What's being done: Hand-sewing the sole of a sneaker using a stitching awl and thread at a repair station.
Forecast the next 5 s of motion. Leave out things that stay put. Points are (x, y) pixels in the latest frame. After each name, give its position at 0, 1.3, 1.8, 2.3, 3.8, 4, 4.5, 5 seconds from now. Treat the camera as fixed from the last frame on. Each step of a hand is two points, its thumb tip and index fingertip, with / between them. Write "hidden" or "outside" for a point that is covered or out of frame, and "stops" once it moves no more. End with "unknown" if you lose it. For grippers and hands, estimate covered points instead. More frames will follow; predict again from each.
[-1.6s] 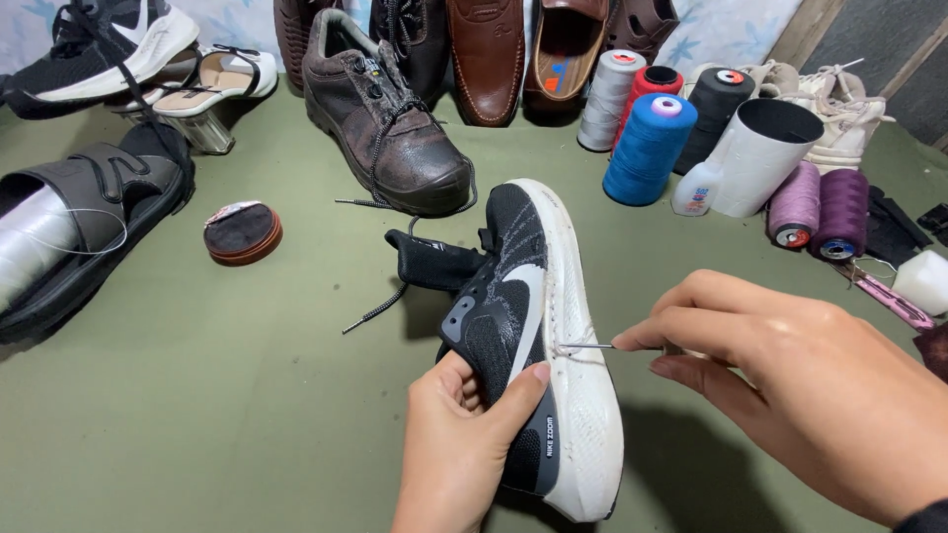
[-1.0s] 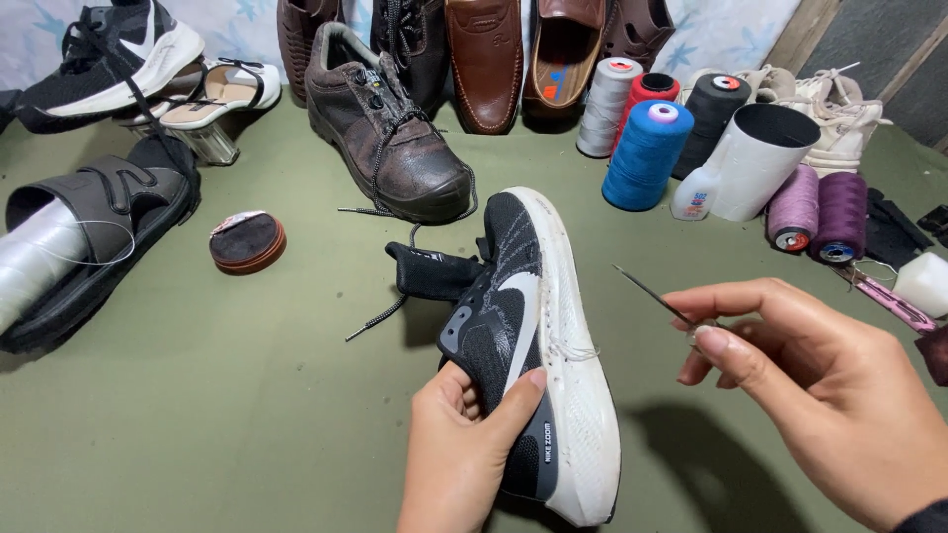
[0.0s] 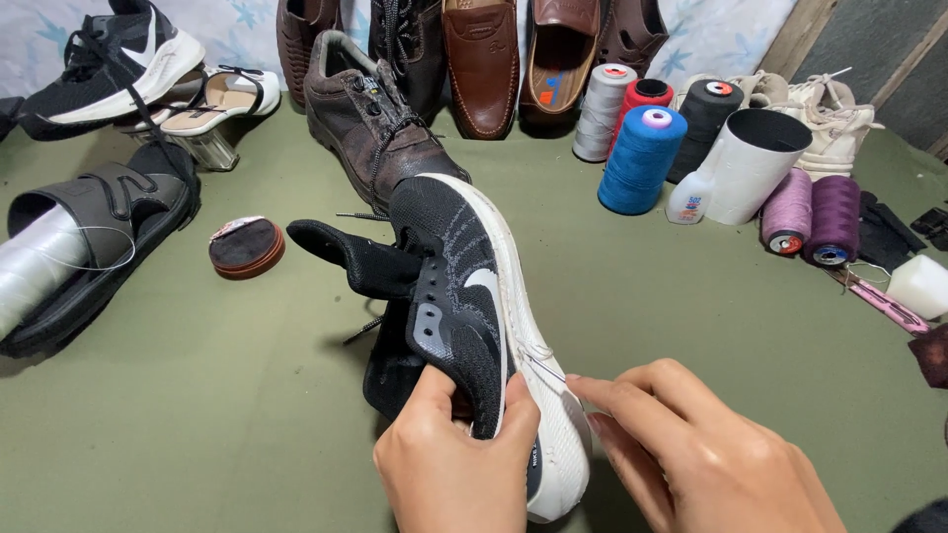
black Nike sneaker with white sole: (474, 338) (487, 331) (489, 332) (489, 331) (491, 344) (483, 351) (520, 296) (521, 301)
wooden-handled stitching awl: (595, 400) (602, 364) (634, 360) (627, 360) (702, 333) stops
length of white stitching thread: (541, 357) (541, 357) (541, 357) (541, 357) (550, 322) (537, 342) (555, 258) (561, 273)
left hand: (517, 386)/(483, 416) (530, 390)/(494, 419) (534, 391)/(495, 412) (532, 391)/(495, 411) (517, 374)/(503, 356) (490, 367)/(488, 344) (535, 292)/(538, 267) (527, 376)/(536, 344)
right hand: (615, 427)/(577, 388) (642, 410)/(599, 372) (642, 371)/(601, 373) (636, 374)/(595, 373) (565, 338)/(561, 346) (555, 350)/(550, 361) (578, 272)/(574, 284) (581, 295)/(579, 305)

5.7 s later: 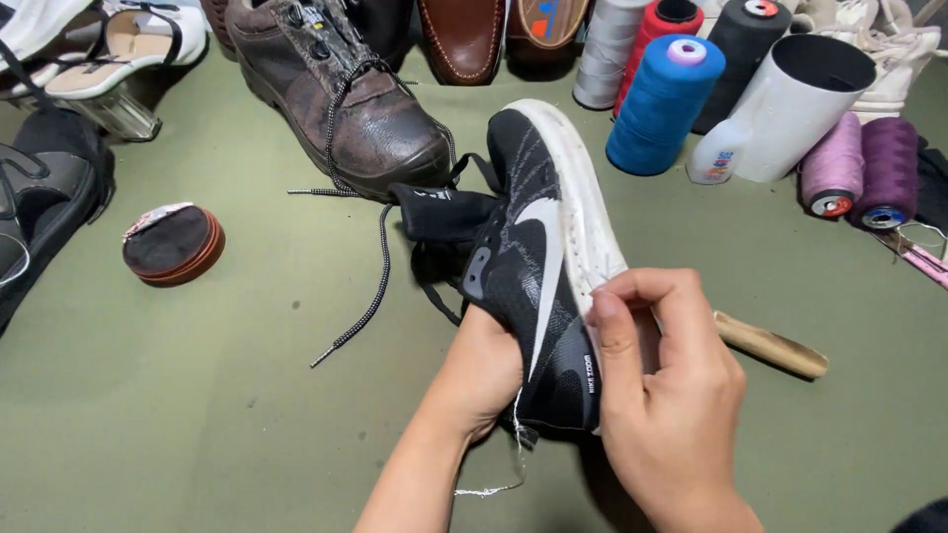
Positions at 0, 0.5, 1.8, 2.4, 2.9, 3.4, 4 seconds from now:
black Nike sneaker with white sole: (548, 266) (551, 281) (544, 275) (547, 281) (542, 286) (533, 283) (531, 279)
length of white stitching thread: (600, 289) (607, 284) (429, 410) (363, 462) (629, 320) (575, 324) (574, 325)
left hand: (652, 485)/(660, 474) (548, 426)/(553, 423) (372, 490)/(397, 459) (504, 305)/(491, 296) (554, 321)/(557, 296) (543, 332)/(552, 327) (542, 328)/(549, 311)
right hand: (609, 301)/(609, 307) (638, 289)/(637, 296) (618, 298)/(611, 307) (745, 382)/(630, 357) (668, 323)/(665, 262) (587, 324)/(591, 337) (594, 318)/(594, 349)

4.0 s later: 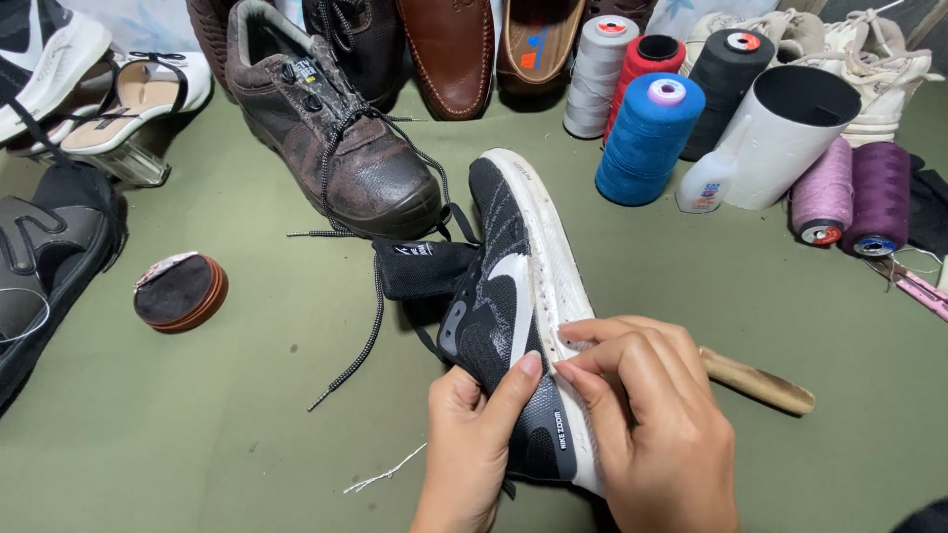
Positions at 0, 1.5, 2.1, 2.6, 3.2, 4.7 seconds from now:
black Nike sneaker with white sole: (521, 314) (531, 316) (530, 312) (517, 308) (527, 313) (544, 322)
length of white stitching thread: (560, 363) (565, 360) (564, 359) (552, 359) (428, 421) (421, 437)
small round brown wax tin: (179, 292) (179, 292) (179, 292) (179, 292) (179, 292) (206, 322)
left hand: (534, 360)/(543, 340) (530, 356)/(508, 396) (528, 352)/(498, 403) (511, 352)/(493, 403) (416, 434)/(369, 362) (258, 348)/(144, 281)
right hand: (578, 356)/(579, 385) (570, 342)/(574, 375) (576, 359)/(579, 383) (577, 374)/(582, 393) (562, 355)/(566, 382) (793, 375)/(813, 325)

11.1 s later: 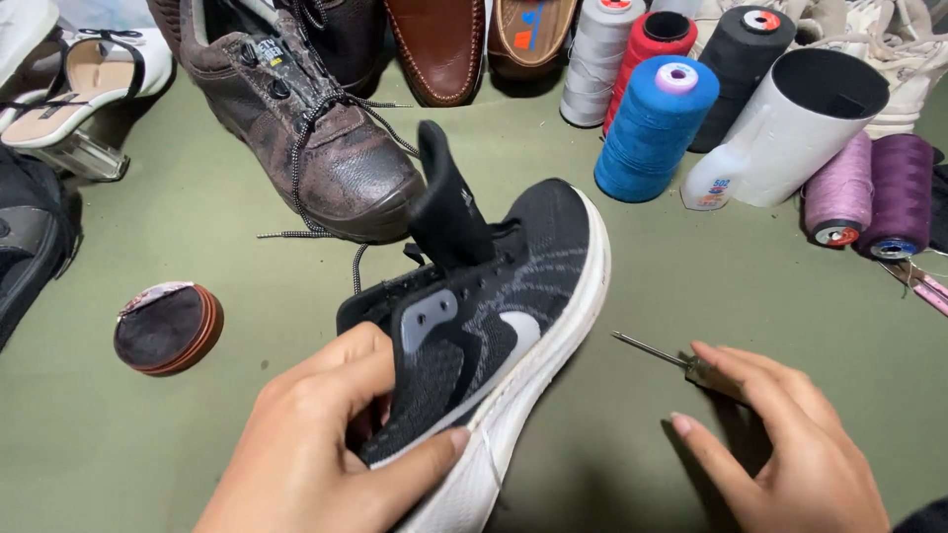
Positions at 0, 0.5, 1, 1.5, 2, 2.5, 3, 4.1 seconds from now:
black Nike sneaker with white sole: (481, 341) (475, 314) (471, 308) (479, 312) (499, 317) (501, 317) (504, 318) (519, 318)
wooden-handled stitching awl: (711, 376) (720, 409) (581, 443) (590, 441) (599, 429) (592, 435) (580, 433) (571, 425)
left hand: (453, 439)/(371, 432) (479, 378)/(432, 381) (491, 392)/(407, 401) (499, 394)/(429, 402) (519, 407)/(449, 406) (518, 407)/(446, 411) (527, 411)/(456, 414) (535, 414)/(484, 403)
right hand: (684, 427)/(698, 350) (716, 414)/(699, 378) (608, 466)/(554, 424) (612, 458)/(563, 419) (649, 464)/(583, 406) (644, 454)/(579, 402) (651, 453)/(573, 406) (572, 444)/(558, 401)

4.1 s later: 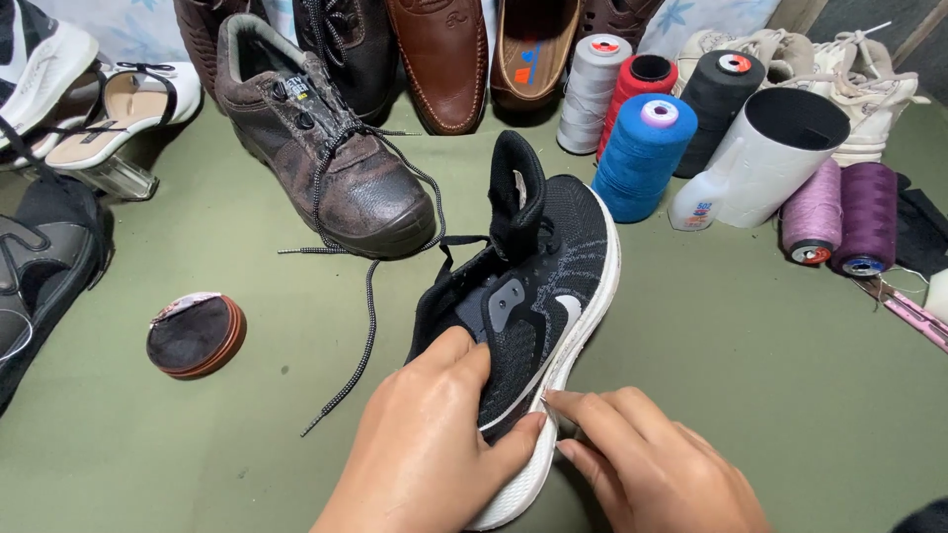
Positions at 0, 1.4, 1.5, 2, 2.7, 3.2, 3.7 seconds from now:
black Nike sneaker with white sole: (518, 329) (487, 357) (481, 352) (471, 356) (551, 312) (560, 310) (564, 314)
wooden-handled stitching awl: (567, 425) (579, 440) (580, 443) (568, 446) (580, 397) (579, 417) (578, 427)
left hand: (534, 412)/(487, 402) (538, 509)/(508, 477) (505, 488)/(509, 482) (553, 469)/(501, 458) (509, 406)/(521, 405) (531, 419)/(523, 409) (533, 424)/(520, 412)
right hand: (569, 442)/(555, 402) (577, 445)/(567, 454) (576, 447)/(571, 456) (557, 455)/(553, 433) (573, 417)/(581, 388) (594, 454)/(583, 406) (630, 477)/(587, 382)

